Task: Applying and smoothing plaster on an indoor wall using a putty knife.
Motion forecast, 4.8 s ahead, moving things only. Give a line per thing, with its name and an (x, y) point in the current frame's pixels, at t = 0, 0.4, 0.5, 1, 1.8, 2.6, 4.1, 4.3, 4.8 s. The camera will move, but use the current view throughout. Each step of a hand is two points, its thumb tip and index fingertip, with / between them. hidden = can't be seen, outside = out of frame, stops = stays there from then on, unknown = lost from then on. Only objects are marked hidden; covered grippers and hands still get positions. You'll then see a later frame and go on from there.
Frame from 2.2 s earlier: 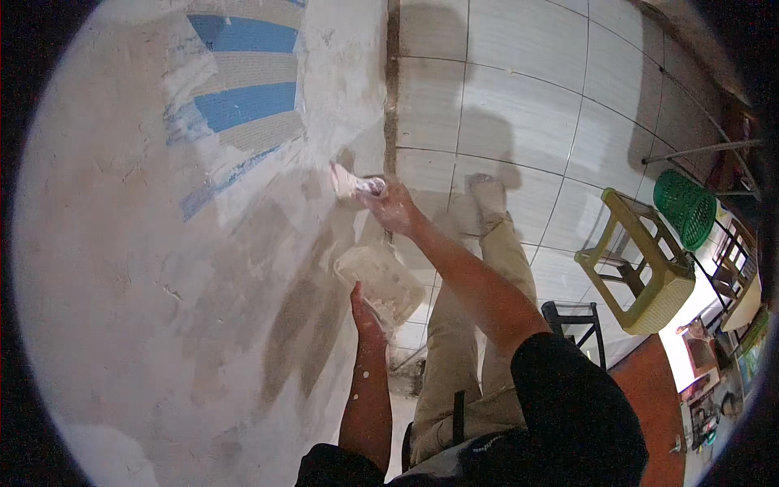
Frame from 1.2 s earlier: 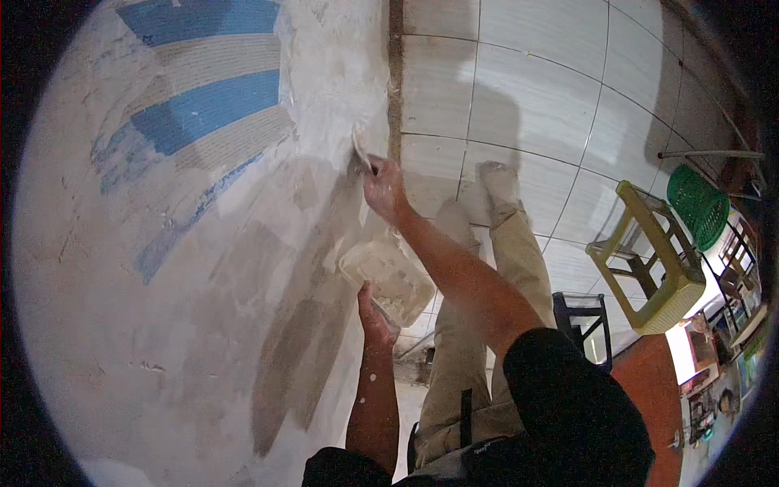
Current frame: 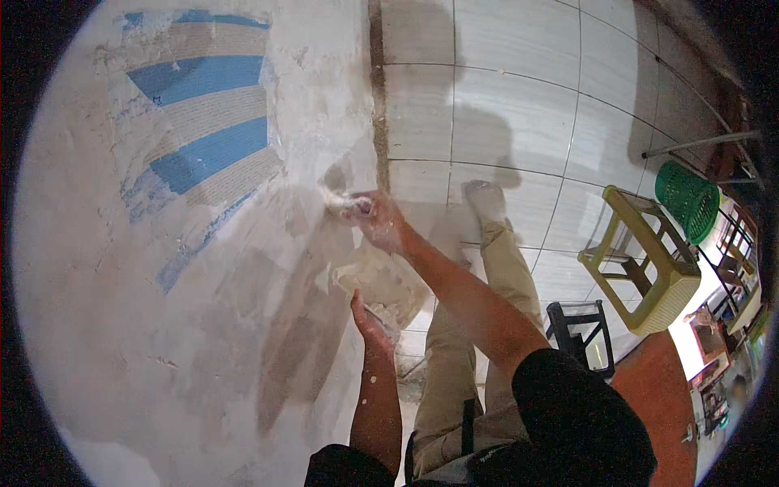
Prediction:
plaster-covered red putty knife: (342, 203) (374, 206) (377, 209) (386, 186) (385, 176) (311, 249) outside outside outside
rectangular plastic plaster tub: (382, 286) (376, 303) (378, 306) (385, 305) (392, 273) (371, 340) (314, 458) (295, 479) outside
left hand: (357, 291)/(374, 277) (352, 309)/(368, 292) (354, 310)/(371, 293) (370, 306)/(384, 292) (373, 274)/(385, 265) (358, 341)/(372, 326) (292, 476)/(293, 435) outside/(271, 453) outside/(213, 473)
right hand: (353, 215)/(355, 199) (381, 217)/(383, 209) (383, 213)/(386, 208) (400, 182)/(398, 180) (392, 177)/(387, 178) (320, 267)/(322, 260) outside/(331, 481) outside outside

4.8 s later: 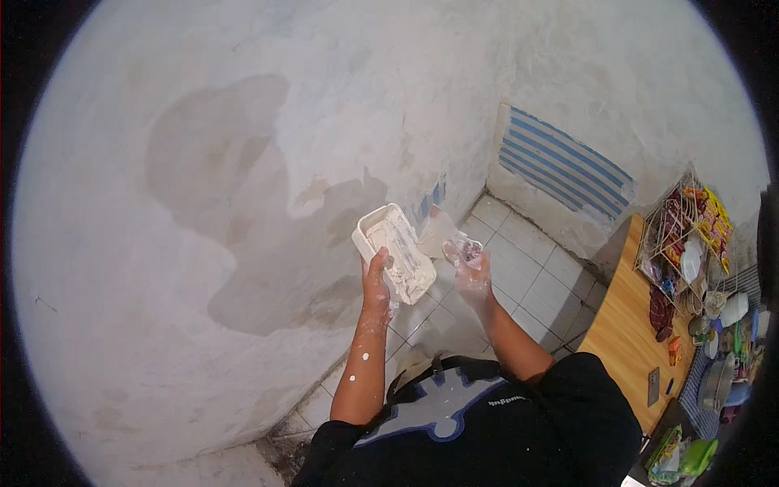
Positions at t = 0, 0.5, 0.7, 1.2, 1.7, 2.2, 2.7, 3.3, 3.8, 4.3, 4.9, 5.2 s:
plaster-covered red putty knife: (442, 237) (438, 248) (450, 249) (462, 237) (486, 228) (484, 217) (445, 215) (455, 214) (435, 209) (450, 211) (445, 221) (460, 211)
rectangular plastic plaster tub: (394, 253) (396, 242) (397, 240) (404, 234) (423, 258) (425, 238) (427, 246) (433, 252) (418, 257) (440, 253) stops
left hand: (381, 252)/(380, 238) (384, 239)/(382, 222) (381, 240)/(383, 222) (406, 255)/(387, 223) (407, 262)/(417, 248) (417, 236)/(416, 236) (425, 241)/(414, 243) (426, 243)/(418, 248) (414, 251)/(411, 257) (434, 246)/(436, 253) stops
right hand: (449, 250)/(444, 243) (444, 263)/(444, 252) (462, 257)/(460, 250) (474, 241)/(471, 237) (494, 237)/(494, 231) (495, 219)/(489, 217) (443, 212)/(446, 214) (454, 219)/(451, 219) (436, 218)/(440, 213) (451, 215)/(448, 214) (446, 224)/(445, 224) (468, 217)/(467, 217)

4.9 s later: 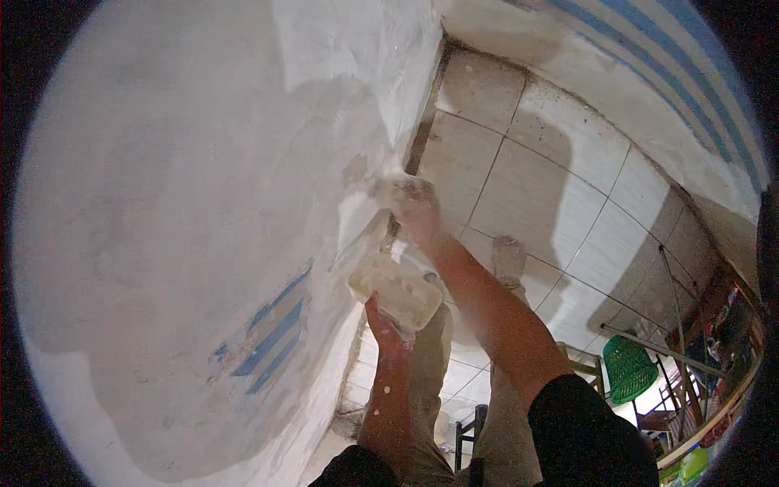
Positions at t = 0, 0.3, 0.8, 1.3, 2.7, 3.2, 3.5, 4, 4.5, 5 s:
plaster-covered red putty knife: (391, 189) (408, 186) (491, 255) (435, 270) (431, 169) (404, 163) (371, 174) (436, 150) (419, 157) (412, 130)
rectangular plastic plaster tub: (396, 292) (412, 274) (415, 245) (422, 245) (415, 256) (417, 248) (411, 256) (413, 255) (410, 256) (403, 248)
left hand: (375, 293)/(391, 275) (385, 275)/(402, 260) (384, 250)/(402, 231) (402, 245)/(421, 233) (384, 249)/(404, 235) (388, 242)/(409, 231) (386, 240)/(406, 229) (385, 248)/(402, 235) (381, 251)/(398, 237) (372, 242)/(392, 227)
right hand: (395, 198)/(394, 195) (434, 198)/(433, 196) (514, 256)/(515, 249) (461, 260)/(461, 263) (456, 168)/(446, 166) (412, 173)/(411, 166) (380, 191)/(381, 185) (452, 156)/(447, 151) (436, 163)/(434, 157) (433, 123)/(423, 121)

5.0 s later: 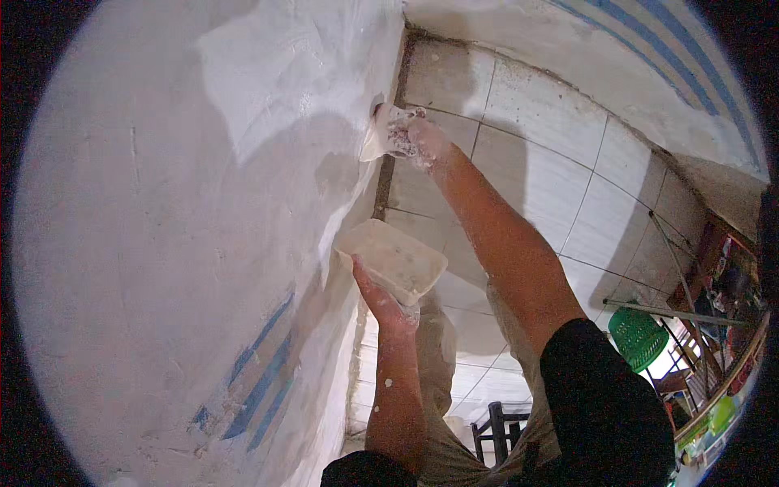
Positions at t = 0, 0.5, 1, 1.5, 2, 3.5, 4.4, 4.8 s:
plaster-covered red putty knife: (382, 131) (392, 87) (389, 203) (395, 129) (375, 182) (379, 212) (346, 252) (393, 236)
rectangular plastic plaster tub: (392, 261) (389, 265) (396, 275) (409, 269) (404, 304) (409, 321) (399, 334) (402, 320)
left hand: (357, 259)/(376, 239) (358, 265)/(380, 242) (356, 279)/(377, 258) (376, 279)/(393, 254) (385, 328)/(377, 302) (386, 331)/(391, 304) (369, 349)/(376, 317) (375, 341)/(384, 311)
right hand: (404, 121)/(393, 121) (414, 102)/(413, 82) (399, 214)/(400, 202) (399, 139)/(397, 136) (386, 200)/(386, 187) (388, 222)/(381, 210) (353, 273)/(353, 270) (403, 239)/(395, 239)

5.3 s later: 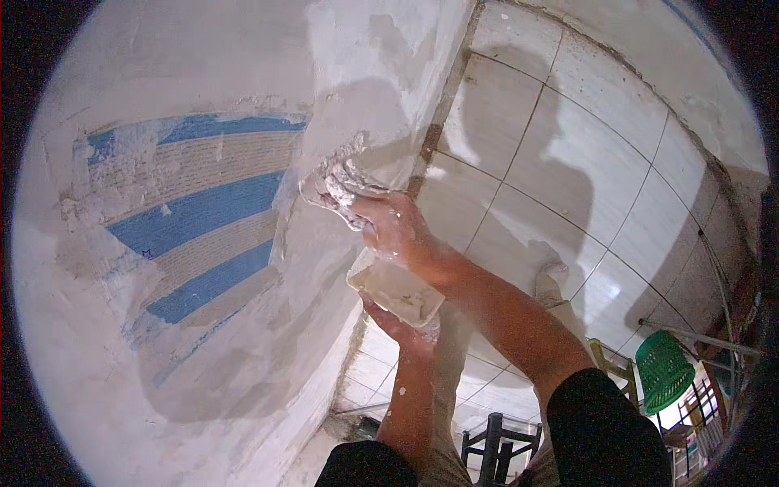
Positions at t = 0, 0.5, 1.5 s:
plaster-covered red putty knife: (333, 192) (497, 208) (444, 230)
rectangular plastic plaster tub: (397, 286) (426, 264) (427, 268)
left hand: (362, 296)/(385, 266) (381, 278)/(402, 246) (380, 269)/(406, 246)
right hand: (369, 223)/(353, 204) (506, 224)/(503, 220) (466, 235)/(460, 221)

